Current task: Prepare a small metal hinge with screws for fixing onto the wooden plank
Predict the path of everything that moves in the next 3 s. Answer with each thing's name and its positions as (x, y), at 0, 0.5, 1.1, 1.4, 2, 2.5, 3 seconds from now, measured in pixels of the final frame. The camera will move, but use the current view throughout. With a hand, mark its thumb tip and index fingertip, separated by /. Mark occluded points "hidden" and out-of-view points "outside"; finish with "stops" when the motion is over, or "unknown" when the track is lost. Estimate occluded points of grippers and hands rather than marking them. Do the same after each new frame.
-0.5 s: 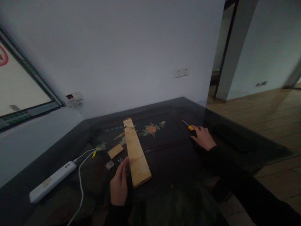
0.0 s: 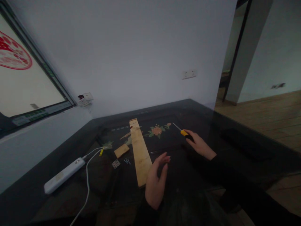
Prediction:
yellow and black screwdriver: (186, 134) (146, 140) (112, 144) (115, 145) (118, 142) (117, 141) (119, 143)
right hand: (187, 138)/(184, 130) (152, 156)/(149, 137) (163, 151)/(157, 144) (163, 151)/(158, 145) (162, 151)/(157, 148) (163, 151)/(158, 148) (163, 153)/(158, 150)

